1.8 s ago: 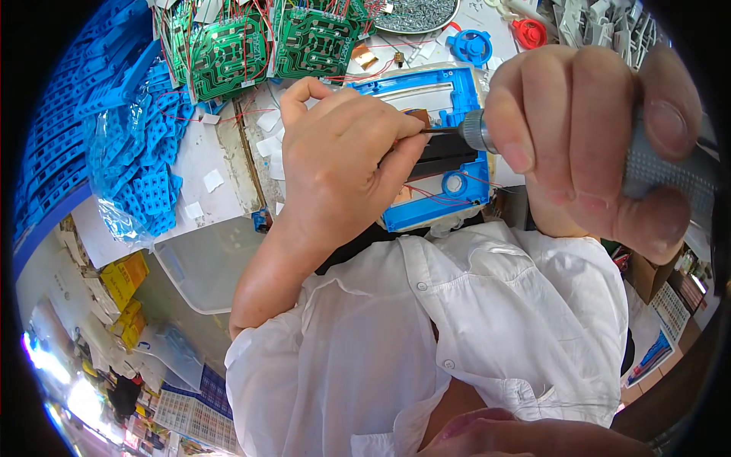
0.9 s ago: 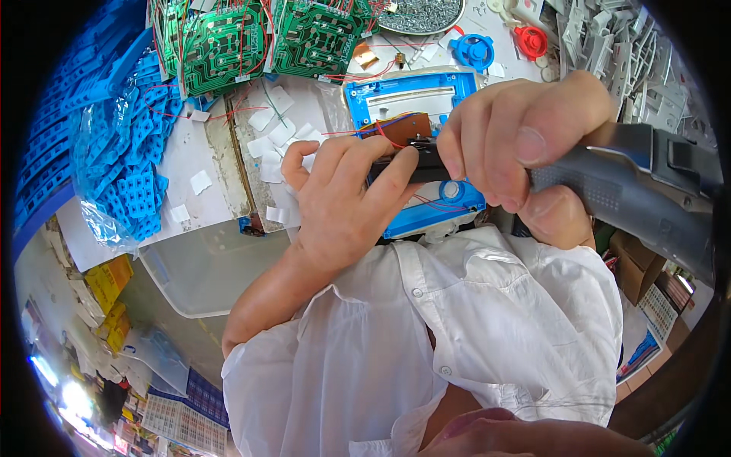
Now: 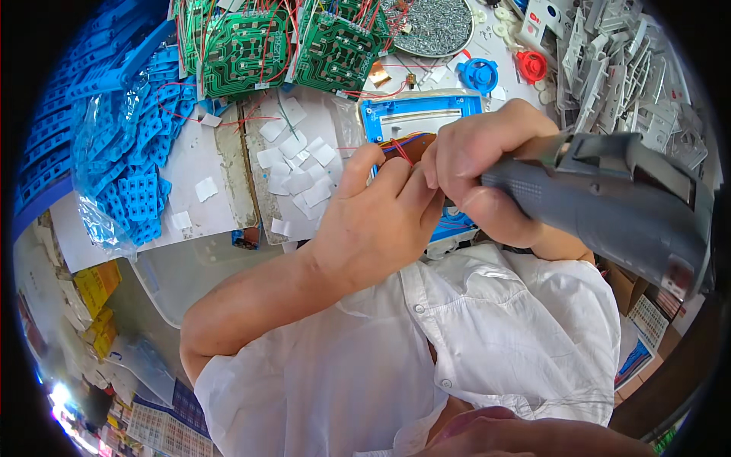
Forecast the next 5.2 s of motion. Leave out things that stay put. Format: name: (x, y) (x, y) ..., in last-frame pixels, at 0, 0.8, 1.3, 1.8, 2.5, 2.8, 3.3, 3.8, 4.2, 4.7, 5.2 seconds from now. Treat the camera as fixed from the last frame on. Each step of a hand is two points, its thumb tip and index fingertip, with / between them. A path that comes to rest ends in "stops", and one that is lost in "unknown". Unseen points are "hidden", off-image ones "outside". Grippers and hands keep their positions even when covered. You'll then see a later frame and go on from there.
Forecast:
gray electric screwdriver: (577, 192) (633, 180) (636, 203) (645, 228) (634, 264) (632, 267) (611, 230) (594, 238) (595, 202) (648, 95) (648, 95)
long black plastic module with wires: hidden (437, 186) (446, 191) (442, 190) (444, 187) (431, 188) (417, 187) (418, 189) (428, 185) stops
left hand: (423, 200)/(426, 191) (413, 216)/(417, 184) (430, 183)/(440, 165) (422, 209)/(409, 212) (425, 212)/(433, 205) (419, 207)/(416, 177) (410, 210)/(404, 173) (416, 210)/(408, 180) (421, 206)/(410, 181) (411, 212)/(407, 171) (402, 206)/(408, 161)
right hand: (469, 223)/(475, 153) (620, 244)/(614, 154) (641, 276)/(658, 191) (648, 312)/(680, 249) (611, 351)/(636, 291) (598, 347)/(621, 285) (549, 273)/(548, 195) (504, 283)/(502, 214) (431, 219)/(460, 171) (552, 195)/(595, 113) (456, 196)/(457, 177)

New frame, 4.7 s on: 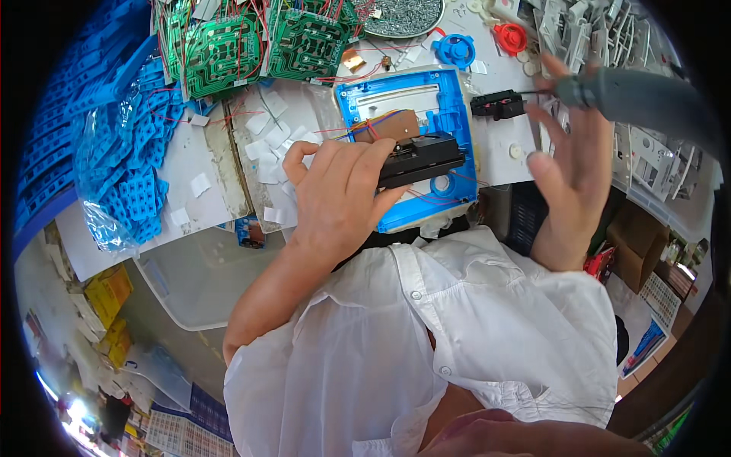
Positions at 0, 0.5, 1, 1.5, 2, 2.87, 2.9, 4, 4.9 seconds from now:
long black plastic module with wires: (413, 161) (431, 158) (429, 154) (422, 156) (423, 155) (428, 151) (427, 151) (424, 88) (457, 97)
left hand: (400, 191)/(389, 149) (390, 186)/(389, 138) (392, 188)/(398, 147) (389, 187)/(402, 143) (387, 184)/(397, 141) (390, 180)/(390, 136) (389, 179)/(388, 136) (383, 161)/(375, 101) (387, 136)/(385, 87)
right hand: (533, 154)/(571, 68) (444, 172)/(439, 150) (446, 172)/(443, 155) (446, 174)/(439, 158) (448, 171)/(440, 155) (449, 170)/(441, 154) (448, 170)/(441, 153) (433, 102)/(421, 62) (491, 127)/(503, 74)

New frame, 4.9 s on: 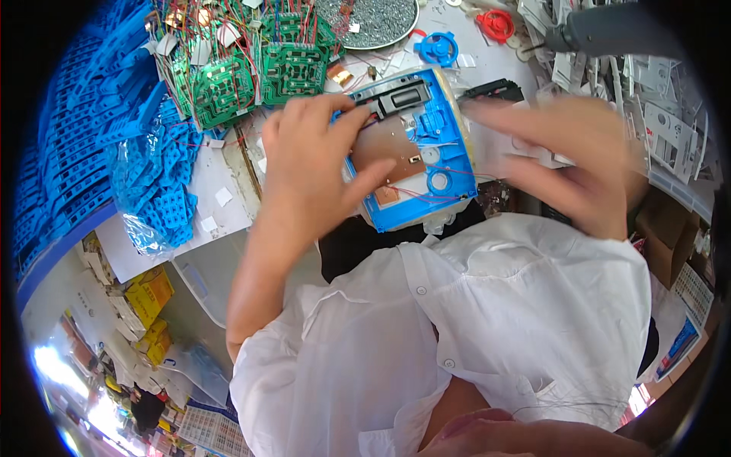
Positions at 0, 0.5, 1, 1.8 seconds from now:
gray electric screwdriver: (628, 29) (597, 22) (620, 101) (558, 33)
long black plastic module with wires: (386, 103) (402, 90) stops
left hand: (376, 141)/(367, 96) outside (418, 104)/(416, 101) (407, 112)/(395, 94)
right hand: (459, 120)/(459, 65) (602, 2)/outside (669, 149)/(604, 62) (426, 37)/(441, 25)

